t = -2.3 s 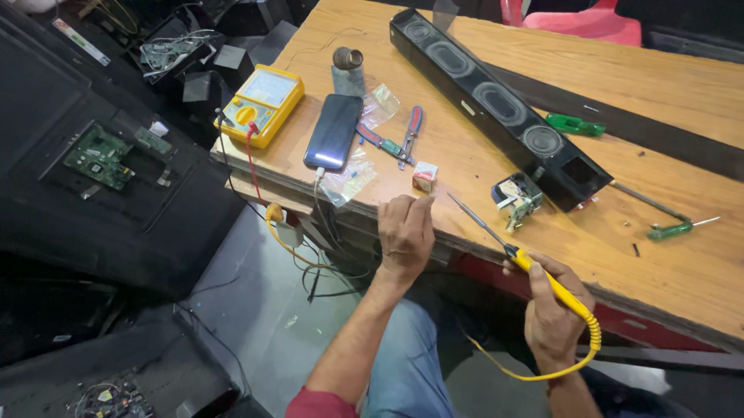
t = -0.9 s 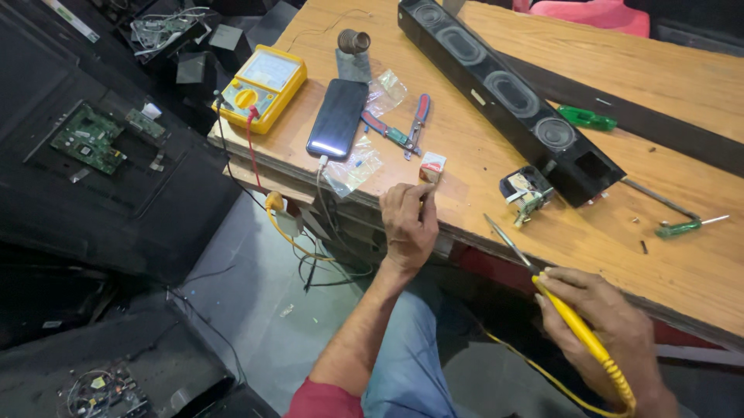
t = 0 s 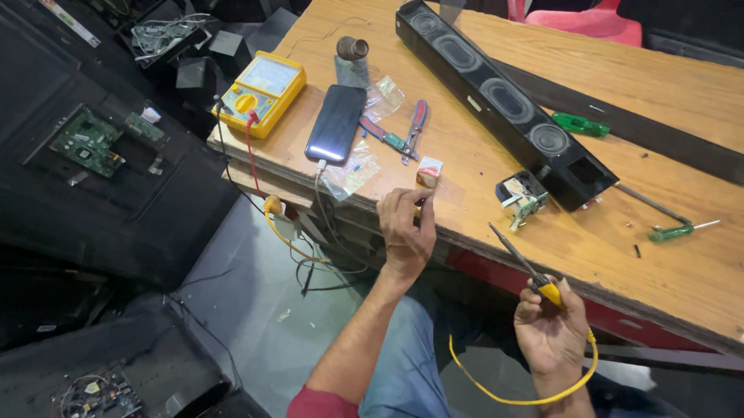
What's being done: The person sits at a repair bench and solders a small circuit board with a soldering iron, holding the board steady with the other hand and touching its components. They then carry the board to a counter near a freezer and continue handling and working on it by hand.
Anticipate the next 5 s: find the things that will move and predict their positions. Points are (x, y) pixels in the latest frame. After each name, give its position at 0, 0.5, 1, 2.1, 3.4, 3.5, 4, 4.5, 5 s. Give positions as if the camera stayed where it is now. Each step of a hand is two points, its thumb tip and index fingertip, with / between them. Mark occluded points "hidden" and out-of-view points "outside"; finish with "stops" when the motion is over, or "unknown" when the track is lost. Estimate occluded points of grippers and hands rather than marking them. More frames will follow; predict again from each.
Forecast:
yellow soldering iron: (546, 288) (527, 281) (506, 270) stops
right hand: (566, 283)/(550, 277) (558, 283)/(535, 276) (534, 275)/(511, 264) (529, 270)/(510, 259) stops

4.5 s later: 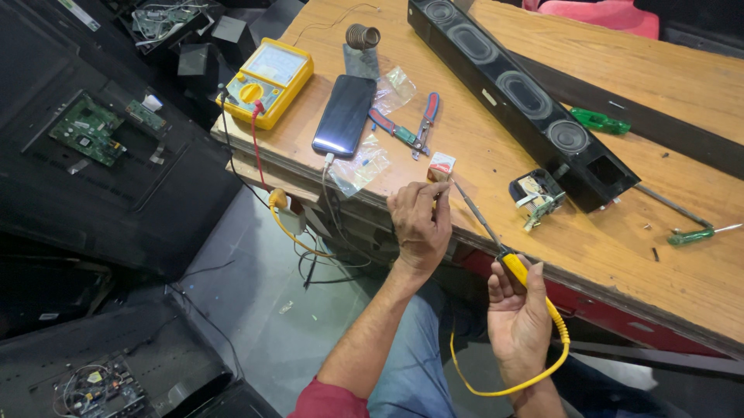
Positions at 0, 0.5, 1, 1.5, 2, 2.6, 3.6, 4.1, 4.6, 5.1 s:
yellow soldering iron: (515, 266) (514, 266) (515, 265) (513, 266) (532, 276) (507, 281) (505, 279) (511, 278) (504, 279) (541, 258)
left hand: (447, 191)/(447, 183) (447, 191)/(446, 183) (446, 190)/(446, 182) (445, 191)/(445, 183) (445, 193)/(445, 184) (445, 193)/(443, 184) (446, 192)/(444, 184) (445, 192)/(445, 184) (443, 192)/(441, 186) (445, 205)/(445, 202)
right hand: (541, 267)/(520, 256) (541, 268)/(519, 256) (540, 266)/(519, 256) (540, 267)/(519, 257) (540, 283)/(538, 263) (501, 285)/(512, 270) (497, 286)/(508, 269) (503, 285)/(514, 268) (499, 286)/(510, 269) (526, 270)/(527, 261)

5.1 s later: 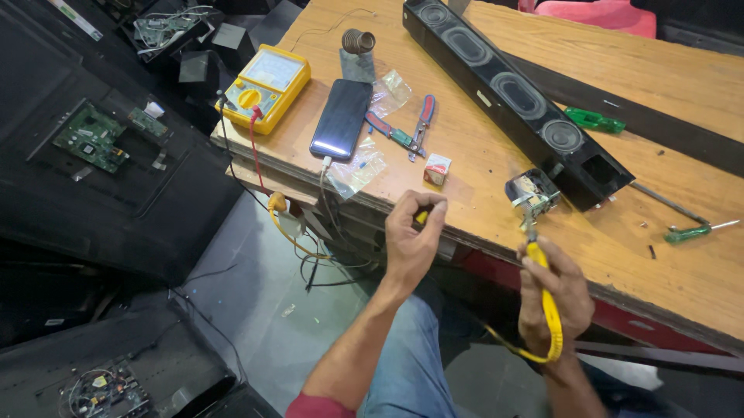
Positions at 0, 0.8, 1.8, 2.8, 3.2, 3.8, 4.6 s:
yellow soldering iron: (538, 258) (515, 218) (523, 223) (533, 248) (548, 255) (542, 215) (535, 233)
small yellow electronic part: (422, 216) (451, 238) (449, 241) (433, 205) (431, 199) (426, 180) (428, 176)
left hand: (442, 206)/(442, 204) (475, 233)/(476, 232) (476, 236)/(471, 241) (448, 194)/(443, 196) (446, 187)/(440, 190) (439, 172)/(435, 174) (440, 167)/(434, 169)
right hand: (523, 269)/(525, 260) (491, 234)/(491, 225) (499, 237)/(496, 226) (531, 249)/(536, 238) (544, 249)/(544, 244) (534, 221)/(540, 201) (523, 233)/(527, 216)

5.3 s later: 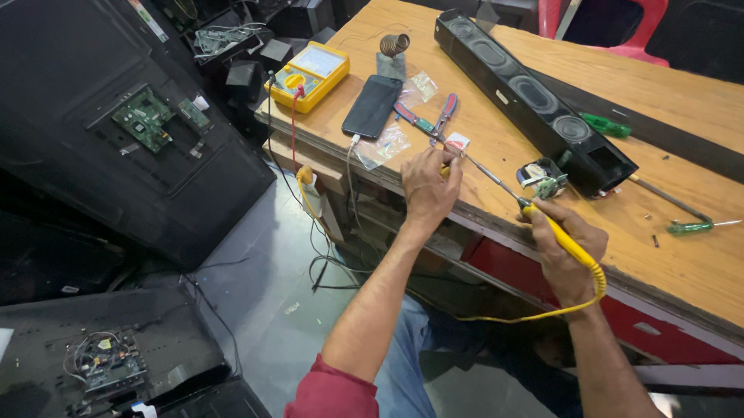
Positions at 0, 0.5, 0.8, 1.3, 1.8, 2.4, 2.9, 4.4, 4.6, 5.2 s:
yellow soldering iron: (543, 219) (539, 219) (538, 219) (538, 217) (539, 218) (538, 218) (538, 218) (536, 217) (535, 217) (579, 214)
right hand: (534, 215)/(533, 202) (532, 211)/(532, 199) (532, 211)/(531, 198) (531, 211)/(529, 198) (533, 210)/(531, 199) (530, 211)/(530, 199) (531, 210)/(530, 198) (530, 211)/(528, 199) (528, 212)/(529, 199) (585, 221)/(576, 206)

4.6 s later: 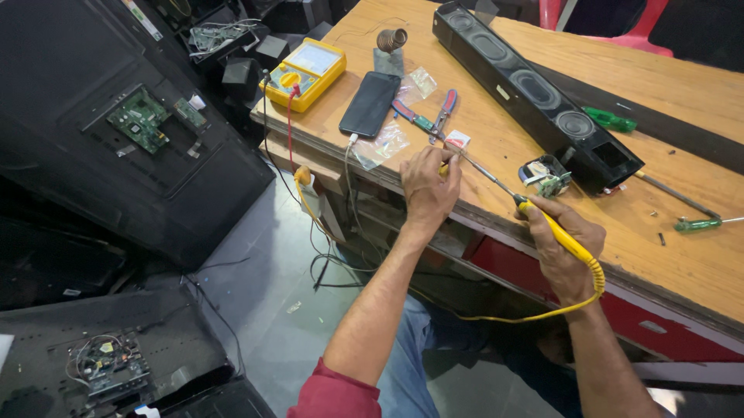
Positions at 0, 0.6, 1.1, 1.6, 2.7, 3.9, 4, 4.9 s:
yellow soldering iron: (538, 216) (582, 212) (604, 237) (592, 250) (605, 236) (594, 214) (596, 211) (486, 76)
small yellow electronic part: (443, 170) (442, 176) (488, 202) (515, 202) (479, 185) (458, 169) (457, 170) (328, 177)
left hand: (456, 161)/(452, 159) (461, 164)/(462, 162) (517, 185)/(513, 183) (544, 190)/(543, 182) (501, 171)/(497, 166) (472, 166)/(472, 162) (470, 168)/(471, 163) (335, 173)/(335, 167)
right hand: (531, 211)/(531, 197) (589, 219)/(580, 204) (632, 238)/(611, 237) (617, 246)/(587, 243) (627, 234)/(609, 235) (597, 208)/(587, 208) (599, 206)/(588, 206) (468, 80)/(477, 64)

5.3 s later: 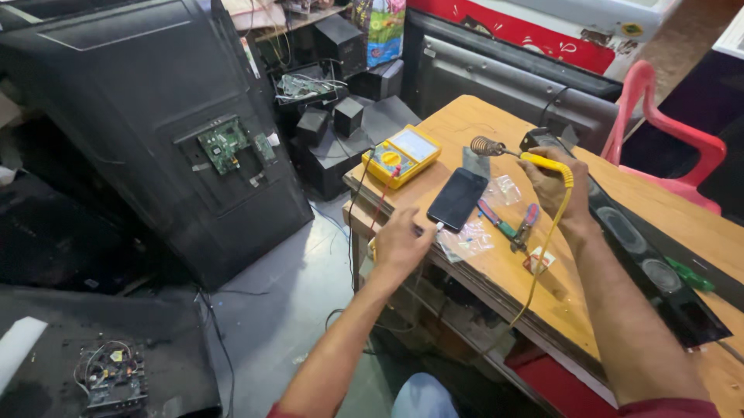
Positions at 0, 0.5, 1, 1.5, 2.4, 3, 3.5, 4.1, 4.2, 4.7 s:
yellow soldering iron: (535, 159) (515, 164) (515, 160) (514, 161) (571, 265) (611, 284) (604, 300) (587, 315) (595, 317) (602, 324)
small yellow electronic part: hidden hidden hidden hidden (509, 301) (569, 306) (555, 321) (539, 337) stops
left hand: (433, 226)/(415, 208) (474, 222)/(442, 193) (480, 211)/(442, 193) (467, 220)/(425, 190) (510, 261)/(527, 268) (570, 272)/(573, 276) (569, 319)/(571, 320) (565, 332)/(567, 332) (561, 331)/(563, 331) (554, 335)/(554, 338)
right hand: (521, 162)/(529, 152) (536, 190)/(534, 176) (544, 212)/(546, 202) (509, 187)/(519, 153) (567, 293)/(557, 283) (584, 317)/(593, 306) (587, 326)/(588, 326) (592, 338)/(580, 344) (599, 339)/(582, 338) (572, 346)/(583, 336)

